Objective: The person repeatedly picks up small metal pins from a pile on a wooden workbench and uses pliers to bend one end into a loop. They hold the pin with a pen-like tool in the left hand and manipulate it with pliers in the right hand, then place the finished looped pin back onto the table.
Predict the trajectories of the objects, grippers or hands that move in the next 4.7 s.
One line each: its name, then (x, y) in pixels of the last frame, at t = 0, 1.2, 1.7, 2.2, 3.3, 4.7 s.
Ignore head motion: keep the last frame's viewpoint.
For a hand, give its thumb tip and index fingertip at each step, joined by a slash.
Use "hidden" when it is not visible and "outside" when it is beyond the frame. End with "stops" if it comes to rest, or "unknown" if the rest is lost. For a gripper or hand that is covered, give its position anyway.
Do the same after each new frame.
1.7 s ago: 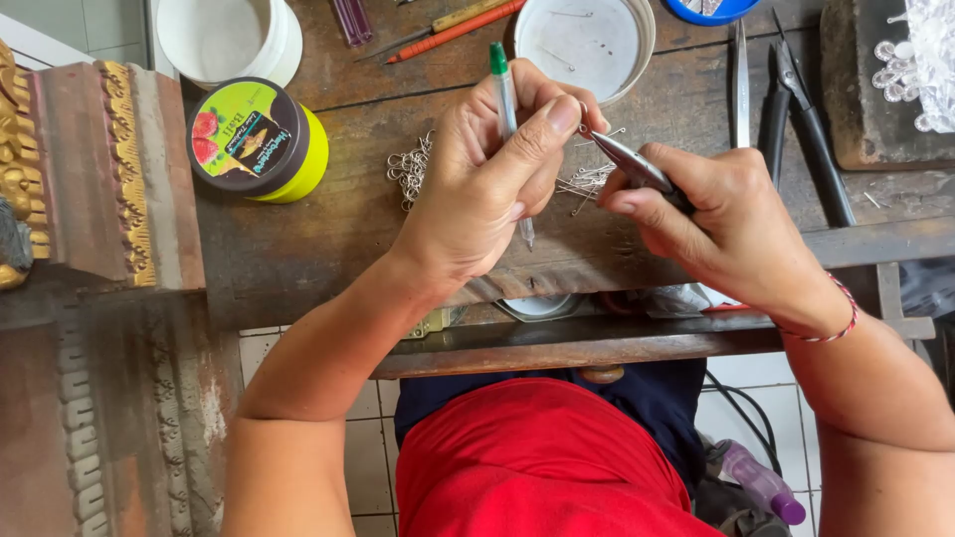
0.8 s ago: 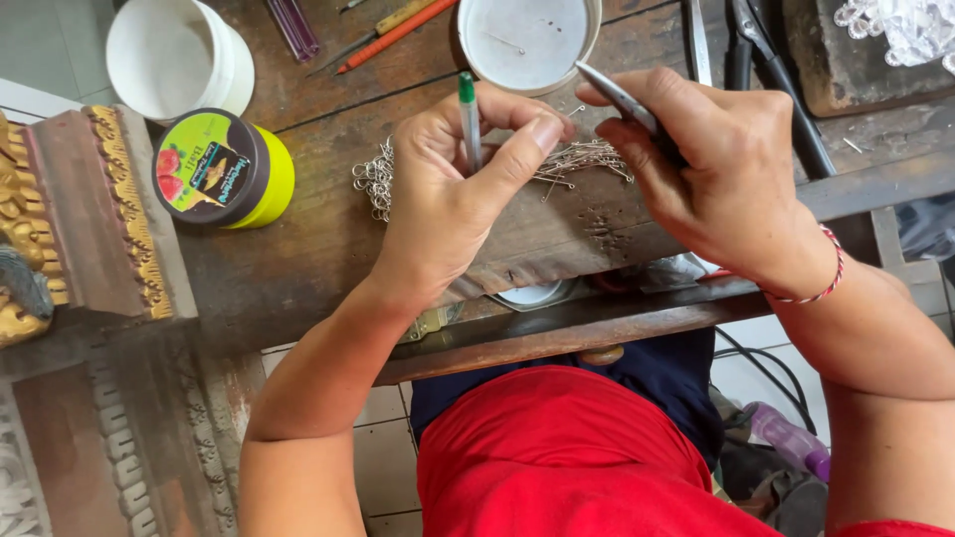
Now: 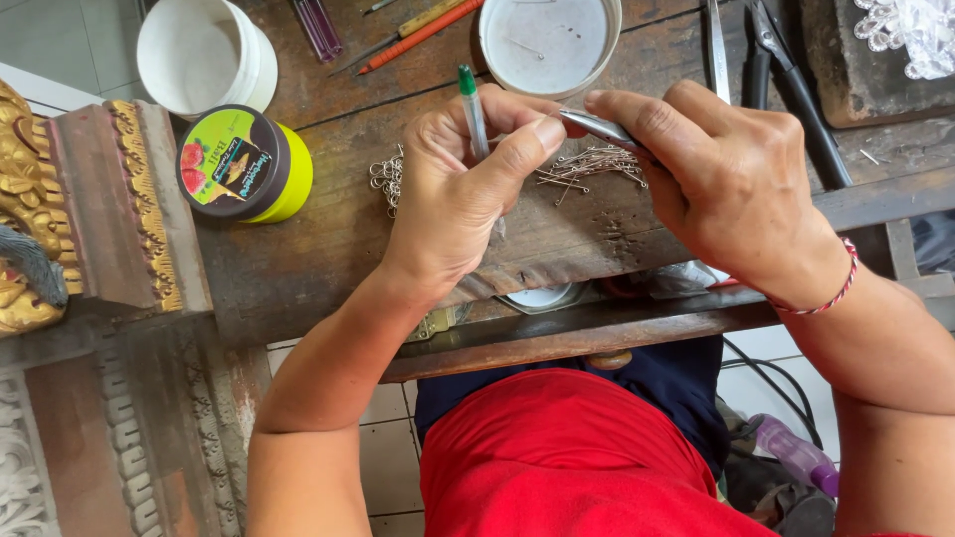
clear pen with green cap: (482, 149) (522, 175) (497, 156) (498, 161) (518, 162) (582, 249)
needle-nose pliers with dark grips: (627, 140) (690, 168) (647, 146) (641, 162) (689, 170) (590, 141)
small silver eye pin: (563, 115) (603, 156) (575, 144) (577, 161) hidden hidden
left hand: (548, 126)/(560, 127) (599, 167)/(584, 189) (561, 152)/(568, 171) (561, 169)/(562, 186) (572, 167)/(563, 183) (603, 217)/(571, 230)
right hand: (634, 128)/(597, 95) (631, 151)/(629, 158) (655, 119)/(608, 90) (662, 114)/(605, 106) (627, 150)/(620, 146) (616, 154)/(610, 122)

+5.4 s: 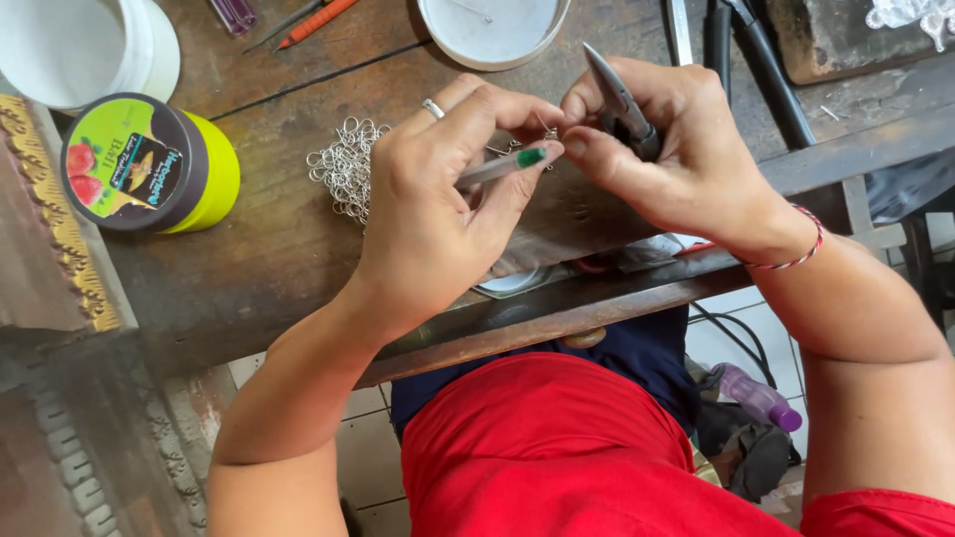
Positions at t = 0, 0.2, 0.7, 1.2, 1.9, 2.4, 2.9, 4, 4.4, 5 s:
clear pen with green cap: (480, 175) (454, 165) (431, 161) (514, 186) (396, 162) (402, 169) (404, 167) (410, 174) (417, 178) (440, 186)
needle-nose pliers with dark grips: (628, 110) (621, 118) (640, 127) (645, 119) (606, 136) (596, 141) (590, 140) (587, 143) (624, 94) (593, 127)
small silver eye pin: (561, 128) (549, 135) (543, 128) (570, 133) (510, 108) (515, 119) (522, 120) (526, 112) (516, 99) (529, 101)
left hand: (551, 142)/(557, 125) (542, 135)/(535, 141) (522, 119)/(522, 120) (550, 143)/(562, 136) (488, 120)/(485, 144) (496, 133)/(487, 149) (502, 136)/(493, 151) (505, 129)/(502, 146) (502, 119)/(496, 131) (524, 129)/(524, 132)
right hand: (567, 131)/(577, 143) (554, 140)/(566, 145) (558, 134)/(564, 143) (579, 120)/(588, 151) (551, 134)/(559, 99) (549, 139)/(551, 101) (552, 143)/(554, 108) (572, 140)/(583, 125) (597, 91)/(590, 49) (574, 121)/(559, 81)

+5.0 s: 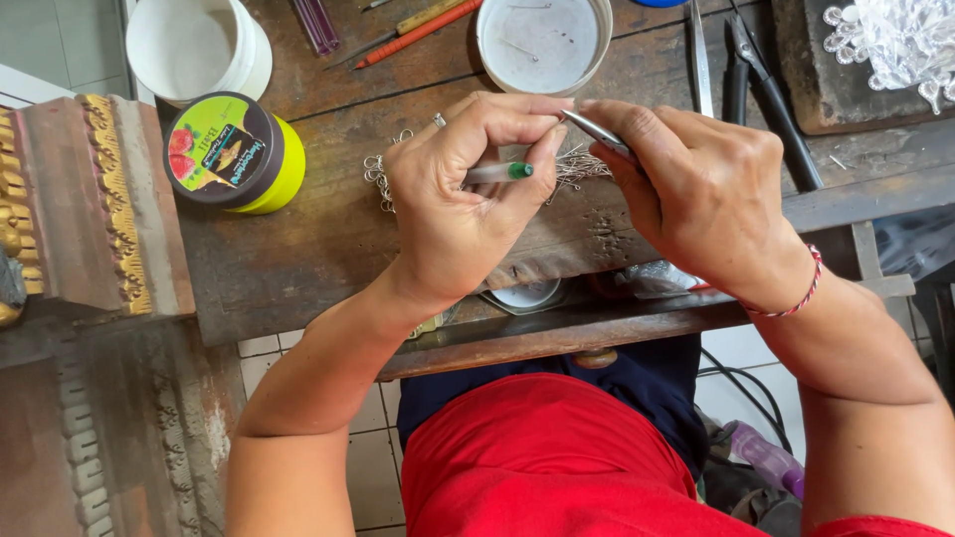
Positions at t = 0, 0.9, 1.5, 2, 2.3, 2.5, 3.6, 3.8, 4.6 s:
clear pen with green cap: (482, 175) (465, 147) (474, 148) (475, 148) (478, 146) (480, 142) (485, 147) (487, 146) (488, 136)
needle-nose pliers with dark grips: (616, 145) (628, 142) (625, 138) (607, 135) (607, 133) (608, 135) (620, 138) (604, 135) (635, 129)
left hand: (557, 133)/(557, 134) (540, 119)/(542, 123) (550, 127)/(547, 131) (544, 123)/(533, 145) (550, 125)/(546, 130) (557, 128)/(550, 126) (562, 132)/(560, 137) (565, 135)/(559, 136) (557, 130)/(557, 120)
right hand: (600, 138)/(590, 104) (595, 136)/(588, 98) (596, 131)/(588, 92) (593, 129)/(589, 92) (592, 129)/(586, 94) (591, 129)/(585, 94) (598, 131)/(589, 91) (596, 137)/(590, 97) (615, 128)/(613, 98)

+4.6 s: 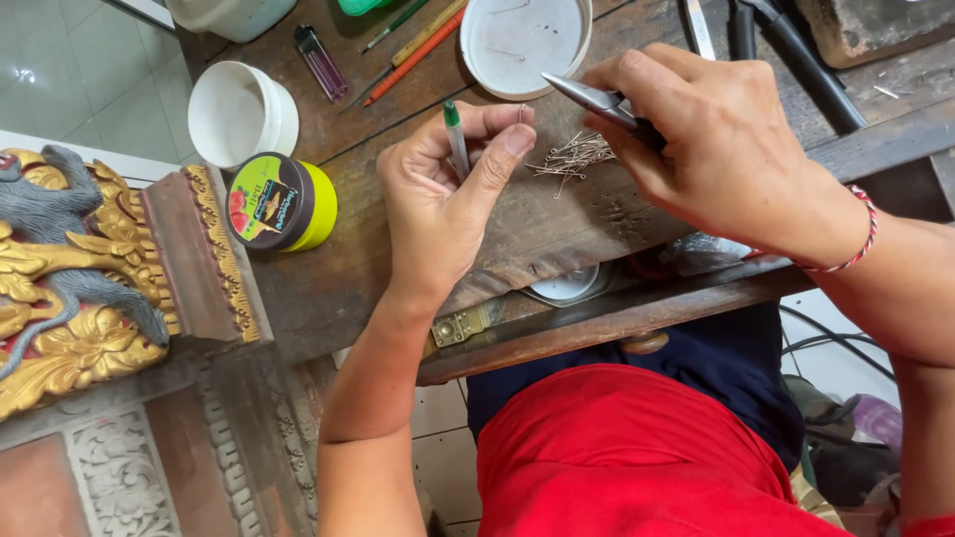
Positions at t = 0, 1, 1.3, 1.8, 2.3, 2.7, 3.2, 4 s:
clear pen with green cap: (460, 152) (462, 166) (466, 159) (463, 170) (437, 169) (433, 164) (435, 173) (452, 191)
needle-nose pliers with dark grips: (615, 110) (577, 127) (575, 120) (598, 127) (606, 123) (601, 134) (598, 132) (605, 141)
left hand: (523, 132)/(524, 122) (513, 127)/(512, 125) (506, 118)/(507, 112) (527, 125)/(521, 110) (490, 125)/(493, 129) (484, 131)/(492, 140) (484, 137)/(486, 159) (491, 167)/(495, 168)
right hand: (594, 113)/(586, 85) (589, 136)/(561, 104) (583, 128)/(557, 96) (580, 137)/(560, 98) (579, 140)/(569, 107) (574, 147)/(556, 115) (572, 148)/(557, 114) (581, 164)/(576, 169)

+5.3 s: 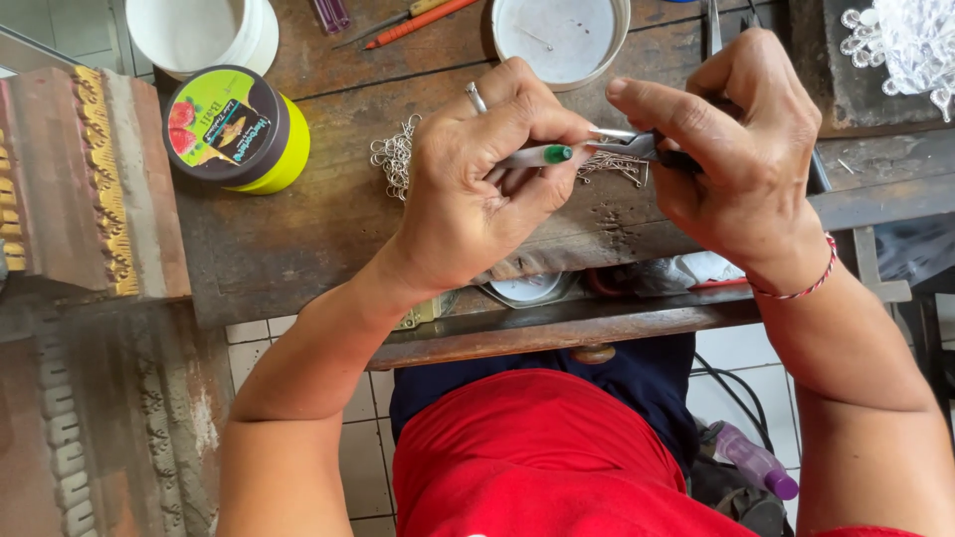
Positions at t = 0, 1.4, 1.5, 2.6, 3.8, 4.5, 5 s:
clear pen with green cap: (516, 158) (505, 140) (505, 138) (526, 137) (518, 121) (586, 127) (605, 125)
needle-nose pliers with dark grips: (648, 146) (636, 138) (638, 139) (640, 178) (642, 178) (722, 125) (703, 130)
small silver eye pin: (592, 136) (580, 107) (581, 108) (603, 139) (597, 126) (617, 108) (610, 121)
left hand: (583, 149)/(591, 137) (575, 121)/(583, 110) (579, 121)/(580, 115) (602, 139)/(602, 140) (587, 131)/(586, 108) (597, 135)/(600, 127) (608, 139)/(597, 148)
right hand: (675, 114)/(621, 82) (607, 132)/(594, 99) (621, 136)/(599, 108) (627, 141)/(623, 142) (657, 143)/(631, 142) (640, 114)/(648, 135) (631, 120)/(640, 150)

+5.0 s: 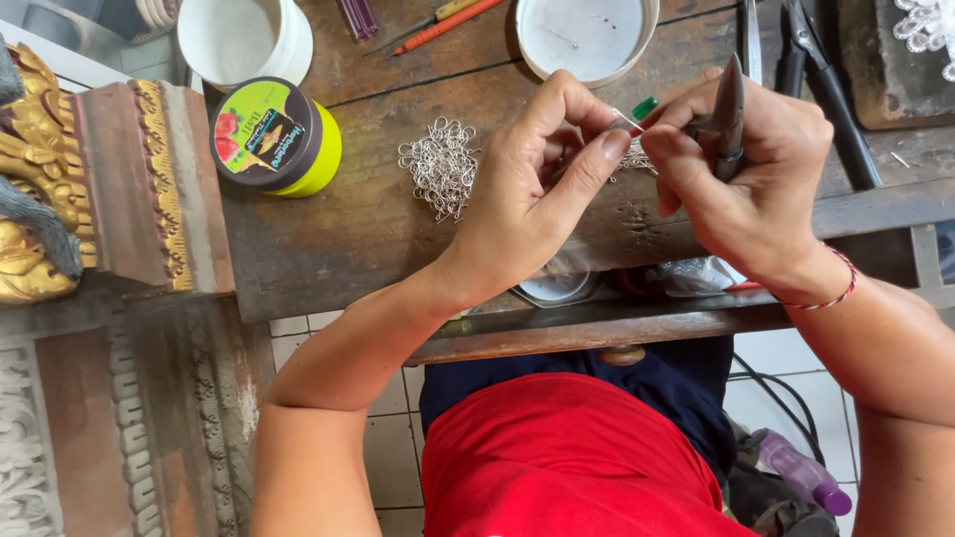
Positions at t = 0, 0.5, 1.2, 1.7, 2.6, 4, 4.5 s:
clear pen with green cap: (621, 125) (562, 140) (544, 123) (765, 433) (658, 152) (642, 131) (649, 175)
needle-nose pliers with dark grips: (728, 127) (736, 162) (749, 131) (746, 92) (796, 81) (755, 146) (739, 166)
small silver eye pin: (628, 121) (626, 137) (651, 130) (645, 93) hidden (654, 139) (644, 160)
left hand: (624, 139)/(614, 149) (636, 157)/(618, 142) (619, 147)/(596, 104) (672, 242)/(686, 83) (669, 218)/(738, 88) (642, 145)/(621, 160) (646, 174)/(608, 188)
right hand: (652, 119)/(662, 149) (650, 144)/(663, 165) (669, 117)/(679, 164) (666, 93)/(678, 120) (779, 79)/(738, 98) (667, 130)/(679, 162) (658, 164)/(671, 175)

